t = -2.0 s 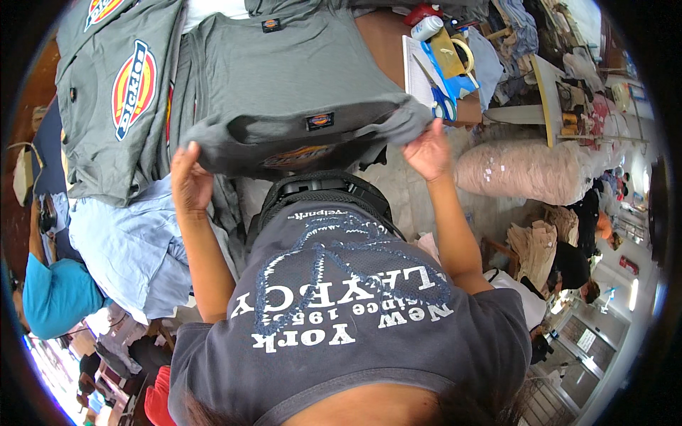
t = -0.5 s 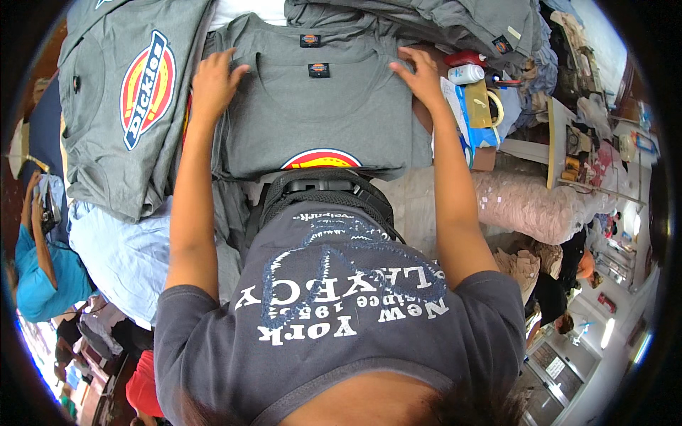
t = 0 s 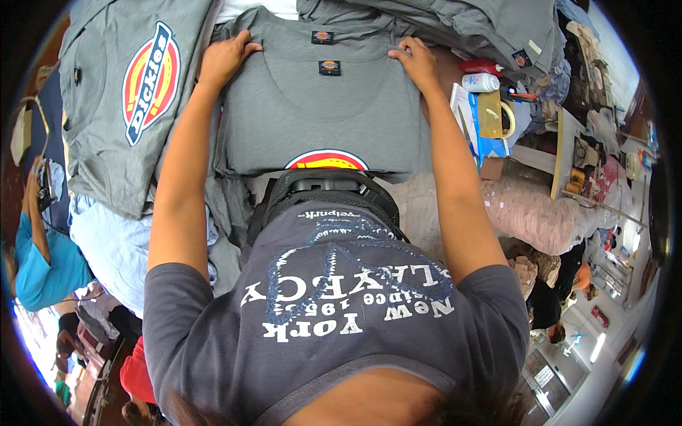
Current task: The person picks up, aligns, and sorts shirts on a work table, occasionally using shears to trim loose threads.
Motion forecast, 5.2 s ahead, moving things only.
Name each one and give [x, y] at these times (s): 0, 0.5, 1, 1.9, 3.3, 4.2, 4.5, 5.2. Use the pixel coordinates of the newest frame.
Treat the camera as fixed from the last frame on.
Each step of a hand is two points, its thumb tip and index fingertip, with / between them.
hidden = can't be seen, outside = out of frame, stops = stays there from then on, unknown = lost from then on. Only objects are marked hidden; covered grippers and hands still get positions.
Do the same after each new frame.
grey Dickies sleeveless shirt: [325, 122] [325, 123] [325, 123] [339, 121] [362, 132] [354, 127] [326, 121] [337, 147]
left hand: [263, 46]/[245, 42] [273, 84]/[278, 73] [274, 111]/[265, 85] [378, 66]/[362, 41] [393, 45]/[391, 19] [384, 79]/[391, 64] [247, 50]/[240, 39] [211, 72]/[208, 67]
right hand: [390, 53]/[402, 49] [358, 96]/[359, 82] [370, 116]/[380, 87] [404, 112]/[412, 109] [411, 195]/[417, 187] [417, 85]/[425, 77] [414, 63]/[410, 60] [436, 87]/[439, 80]

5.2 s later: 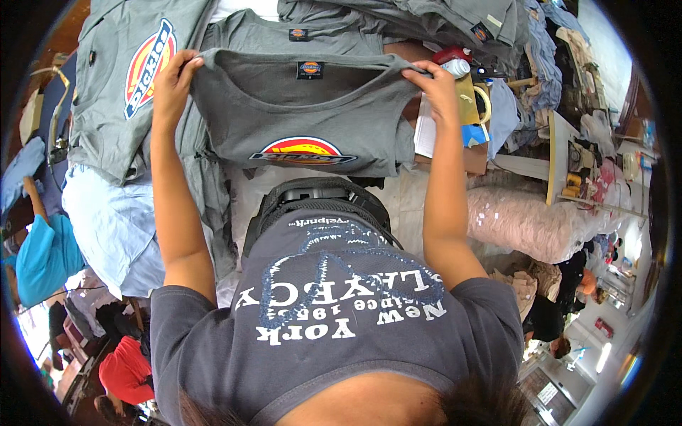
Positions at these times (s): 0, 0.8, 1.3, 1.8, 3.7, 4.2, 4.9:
grey Dickies sleeveless shirt: [305, 128] [311, 123] [310, 123] [308, 120] [338, 121] stops
blue-handled scissors: [447, 137] [447, 137] [447, 137] [447, 137] [447, 137] [445, 135] [402, 129]
left hand: [199, 59]/[198, 56] [227, 44]/[224, 43] [249, 52]/[237, 51] [243, 55]/[241, 51] [386, 68]/[379, 69] [380, 65]/[376, 68] [376, 66]/[371, 68]
right hand: [405, 75]/[409, 70] [399, 51]/[401, 47] [377, 52]/[383, 53] [383, 58]/[390, 52] [391, 66]/[394, 61] [443, 155]/[451, 147] [403, 151]/[400, 135]

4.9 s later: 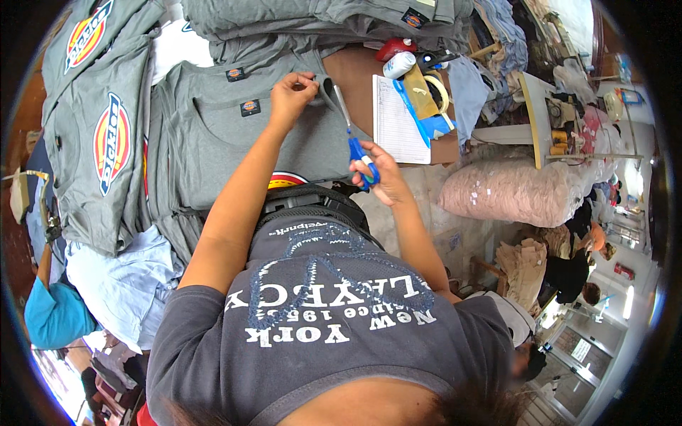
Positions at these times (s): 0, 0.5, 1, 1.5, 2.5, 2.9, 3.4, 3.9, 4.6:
grey Dickies sleeveless shirt: [293, 147] [295, 150] [293, 151] [292, 152] [294, 154] [291, 153] [265, 150] [285, 144] [291, 151]
blue-handled scissors: [354, 144] [339, 143] [336, 141] [333, 136] [329, 131] [363, 127] [401, 118] [371, 127] [349, 117]
left hand: [319, 82]/[314, 86] [311, 84]/[316, 85] [311, 85]/[314, 87] [308, 87]/[309, 88] [312, 92]/[312, 93] [310, 94]/[310, 98] [227, 209]/[218, 214] [315, 72]/[307, 64] [312, 98]/[303, 80]
right hand: [362, 164]/[358, 146] [344, 159]/[341, 148] [342, 157]/[339, 147] [337, 152]/[337, 141] [333, 142]/[332, 135] [363, 143]/[365, 124] [408, 134]/[412, 118] [385, 145]/[385, 122] [364, 135]/[362, 110]

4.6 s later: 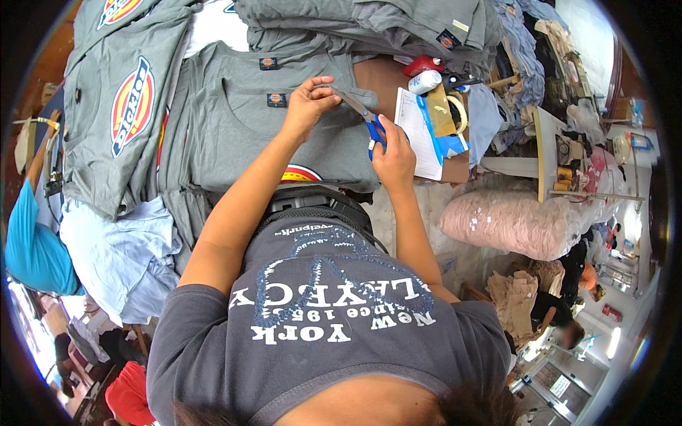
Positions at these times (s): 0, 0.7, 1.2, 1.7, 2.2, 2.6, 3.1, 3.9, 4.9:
grey Dickies sleeveless shirt: [309, 147] [309, 147] [307, 149] [307, 148] [307, 146] [285, 141] [281, 145] [267, 155] [329, 138]
blue-handled scissors: [373, 122] [378, 130] [376, 131] [373, 133] [369, 129] [415, 130] [388, 143] stops
left hand: [339, 100]/[333, 81] [335, 99]/[332, 85] [334, 101]/[332, 89] [331, 105]/[323, 85] [334, 106]/[323, 85] [208, 104]/[204, 96] [243, 142]/[246, 128] [220, 172]/[208, 157] [296, 162]/[297, 148]
right hand: [383, 143]/[385, 118] [388, 150]/[391, 126] [386, 149]/[389, 126] [385, 150]/[385, 127] [382, 143]/[382, 122] [426, 145]/[427, 131] [297, 124]/[293, 104] [251, 119]/[250, 111] [363, 15]/[354, 16]

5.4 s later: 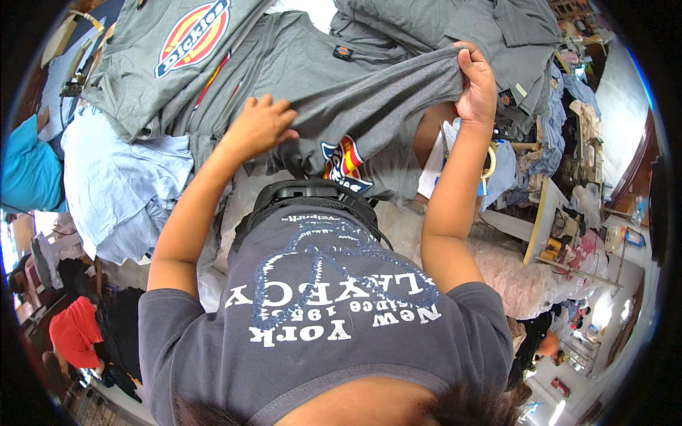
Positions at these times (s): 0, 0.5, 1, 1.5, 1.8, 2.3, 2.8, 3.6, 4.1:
grey Dickies sleeveless shirt: [357, 128] [345, 131] [343, 145] [342, 150] [323, 128] [328, 127] [341, 120] [336, 107] [337, 102]
left hand: [296, 136]/[292, 116] [269, 121]/[264, 102] [259, 147]/[258, 147] [264, 151]/[263, 145] [229, 124]/[223, 111] [241, 138]/[228, 133] outside [232, 135]/[244, 121] [229, 90]/[230, 88]
right hand: [467, 52]/[458, 47] [466, 79]/[457, 73] [446, 125]/[443, 115] [451, 134]/[448, 121] [403, 103]/[418, 77] [378, 200]/[389, 202] [519, 152]/[522, 150] [426, 185]/[425, 170] [445, 163]/[445, 157]

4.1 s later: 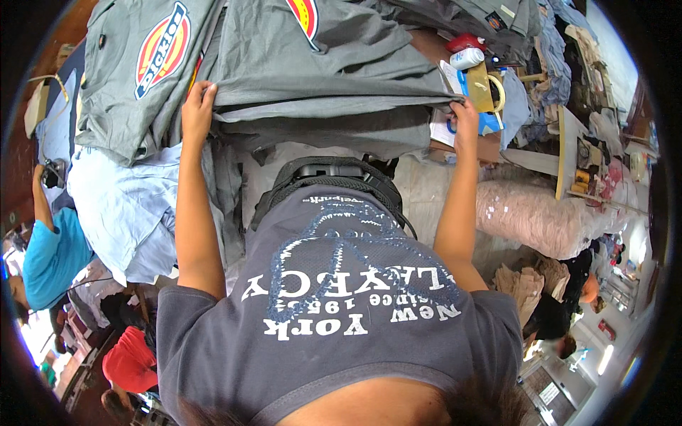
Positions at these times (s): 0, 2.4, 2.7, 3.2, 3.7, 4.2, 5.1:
grey Dickies sleeveless shirt: [325, 69] [324, 81] [318, 72] [323, 70] [318, 79] [306, 104] [291, 107]

